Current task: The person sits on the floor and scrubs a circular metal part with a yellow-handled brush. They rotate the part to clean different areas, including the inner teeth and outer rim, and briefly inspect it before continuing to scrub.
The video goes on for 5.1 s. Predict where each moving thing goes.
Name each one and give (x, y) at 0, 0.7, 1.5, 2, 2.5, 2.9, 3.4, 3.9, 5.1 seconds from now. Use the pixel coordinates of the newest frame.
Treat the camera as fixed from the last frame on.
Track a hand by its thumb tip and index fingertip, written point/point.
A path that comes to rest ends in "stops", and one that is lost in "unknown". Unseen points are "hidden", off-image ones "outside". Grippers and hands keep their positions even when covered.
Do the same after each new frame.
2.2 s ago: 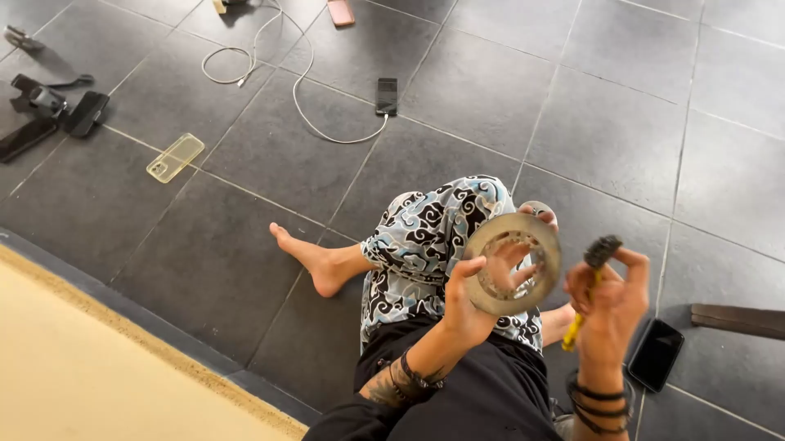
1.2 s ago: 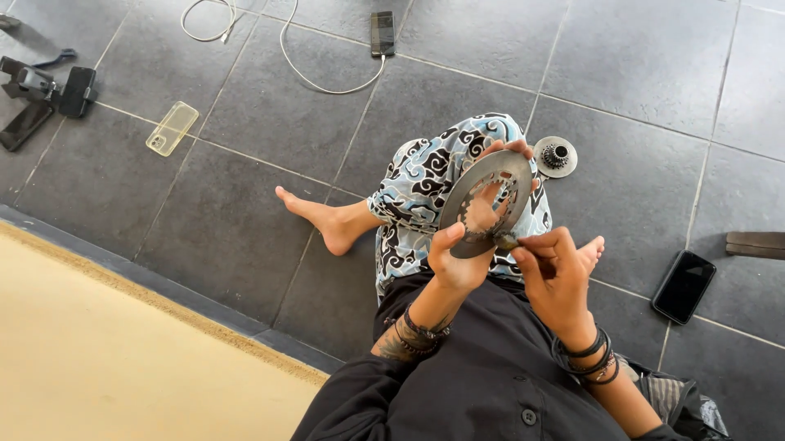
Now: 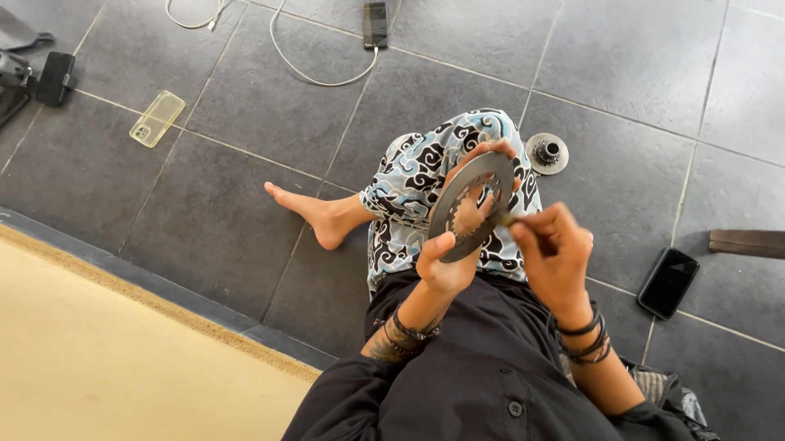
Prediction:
toothed metal ring disc: (471, 207) (464, 206) (489, 213) (503, 212) (517, 222) (513, 220) (502, 220) (505, 224) (526, 238)
yellow-handled brush: (509, 222) (496, 243) (516, 248) (523, 245) (548, 242) (542, 244) (504, 276) (498, 282) (558, 281)
left hand: (447, 238)/(481, 149) (440, 243)/(472, 153) (457, 251)/(505, 164) (476, 245)/(524, 159) (486, 269)/(543, 167) (480, 274)/(538, 168) (456, 249)/(525, 164) (472, 258)/(521, 165) (484, 203)/(559, 183)
right hand: (513, 223)/(519, 225) (503, 244)/(513, 248) (522, 249)/(527, 252) (528, 248)/(533, 251) (553, 243)/(558, 240) (545, 245)/(550, 245) (503, 280)/(513, 275) (497, 283)/(504, 273) (557, 320)/(553, 277)

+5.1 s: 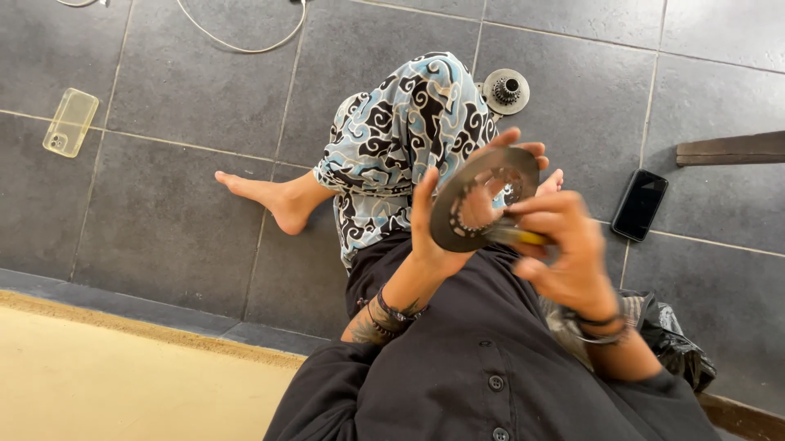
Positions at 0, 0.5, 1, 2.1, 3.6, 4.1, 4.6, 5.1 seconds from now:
toothed metal ring disc: (485, 198) (452, 181) (440, 181) (436, 174) (440, 204) (454, 211) (457, 205) (457, 198)
yellow-handled brush: (525, 236) hidden hidden (527, 203) (502, 224) (505, 207) (500, 235) (497, 236)
left hand: (433, 167)/(513, 131) (394, 152)/(468, 106) (376, 156)/(455, 107) (370, 145)/(454, 97) (410, 254)/(436, 149) (425, 267)/(458, 165) (423, 253)/(463, 157) (432, 224)/(466, 142)

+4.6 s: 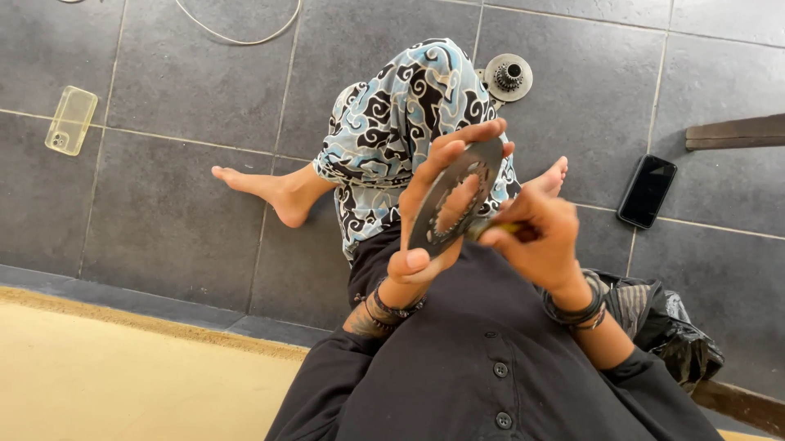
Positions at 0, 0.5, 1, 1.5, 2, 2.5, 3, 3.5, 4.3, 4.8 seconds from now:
toothed metal ring disc: (456, 198) (457, 192) (462, 191) (456, 185) (469, 192) (463, 216) (454, 218) (462, 221) (467, 228) (405, 246)
yellow-handled brush: (503, 228) (499, 229) (492, 235) (487, 237) (495, 225) (513, 196) (520, 193) (519, 216) (537, 188) (485, 203)
left hand: (422, 249)/(462, 149) (430, 219)/(465, 133) (425, 255)/(467, 133) (415, 253)/(464, 126) (427, 268)/(471, 136) (451, 273)/(482, 154) (445, 267)/(477, 161) (456, 265)/(495, 162) (457, 270)/(502, 171) (407, 294)/(422, 183)
right hand: (488, 231)/(505, 222) (477, 240)/(505, 227) (473, 245)/(487, 226) (469, 251)/(482, 231) (491, 234)/(501, 211) (511, 215)/(530, 199) (511, 212)/(535, 191) (517, 226)/(538, 206) (529, 209)/(550, 184) (472, 231)/(496, 192)

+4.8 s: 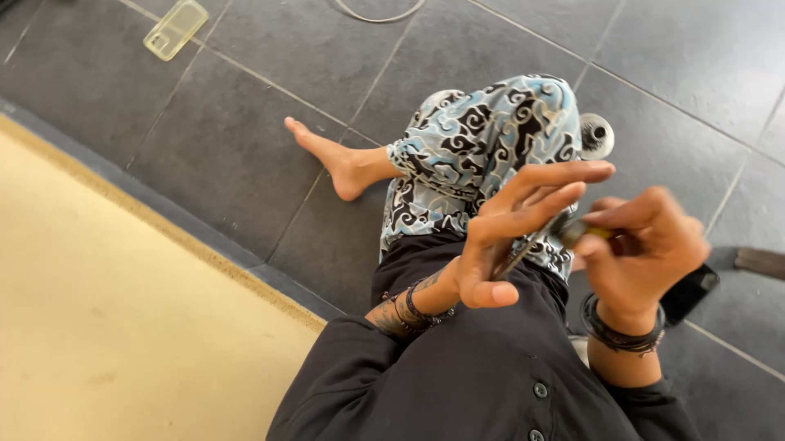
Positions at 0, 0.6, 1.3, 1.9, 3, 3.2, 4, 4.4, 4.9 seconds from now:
toothed metal ring disc: (530, 241) (531, 244) (533, 247) (527, 244) (519, 213) (511, 210) (544, 268) (557, 263) (547, 262)
yellow-handled brush: (590, 233) (606, 209) (606, 206) (604, 211) (580, 233) (552, 244) (578, 249) (581, 254) (561, 241)
left hand: (511, 288)/(575, 189) (538, 278)/(578, 190) (518, 292)/(578, 197) (500, 291)/(570, 198) (464, 243)/(522, 159) (459, 241)/(510, 158) (509, 316)/(594, 254) (521, 312)/(603, 251) (509, 316)/(587, 250)
right hand: (575, 253)/(598, 228) (589, 211)/(616, 210) (601, 211)/(620, 208) (602, 212)/(621, 213) (558, 239)/(578, 231) (532, 245)/(557, 245) (584, 254)/(564, 247) (589, 251)/(566, 259) (575, 247)/(552, 251)

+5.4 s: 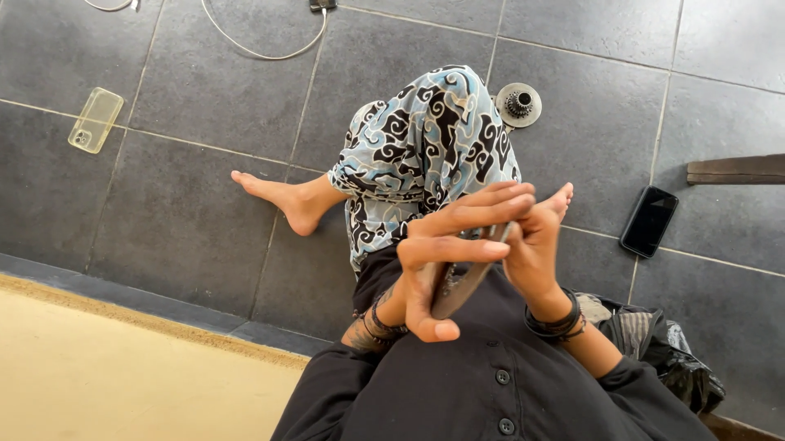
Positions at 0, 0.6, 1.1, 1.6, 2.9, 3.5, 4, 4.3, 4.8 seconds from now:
toothed metal ring disc: (466, 268) (475, 266) (465, 260) (463, 257) (462, 249) (460, 227) (460, 216) (458, 232) (455, 219)
yellow-handled brush: (509, 229) (531, 229) (503, 231) (501, 227) (523, 215) (521, 220) (509, 226) (494, 234) (478, 260)
left hand: (450, 329)/(502, 251) (456, 324)/(511, 247) (444, 318)/(493, 241) (448, 313)/(493, 235) (450, 297)/(494, 215) (436, 273)/(480, 191) (430, 269)/(474, 181) (438, 291)/(474, 195) (421, 277)/(462, 183)
right hand: (515, 226)/(490, 234) (532, 229)/(510, 231) (513, 237)/(506, 246) (511, 230)/(504, 239) (498, 235)/(510, 217) (471, 262)/(493, 237) (473, 259)/(493, 229) (480, 241)/(493, 238) (473, 272)/(484, 265)

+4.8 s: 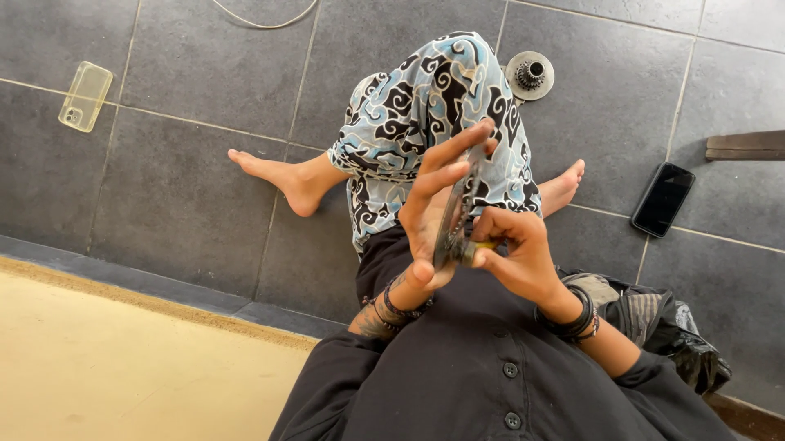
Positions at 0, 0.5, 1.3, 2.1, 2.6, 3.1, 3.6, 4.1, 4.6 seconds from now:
toothed metal ring disc: (459, 208) (459, 211) (458, 200) (523, 175) (521, 173) (522, 174) (527, 194) (451, 185) (446, 188)
yellow-handled brush: (483, 247) (486, 243) (513, 195) (566, 208) (562, 206) (566, 208) (586, 223) (560, 222) (514, 221)
left hand: (421, 270)/(466, 169) (446, 263)/(473, 175) (406, 232)/(446, 153) outside/(454, 438) (397, 410)/(441, 394) outside (421, 196)/(438, 143) (402, 197)/(462, 110) (411, 207)/(449, 116)
right hand: (477, 261)/(489, 252) (480, 248)/(489, 246) (530, 195)/(510, 211) (553, 184)/(550, 196) (553, 183)/(546, 192) (556, 188)/(544, 192) (567, 219)/(547, 213) (551, 225)/(561, 167) (502, 217)/(497, 203)

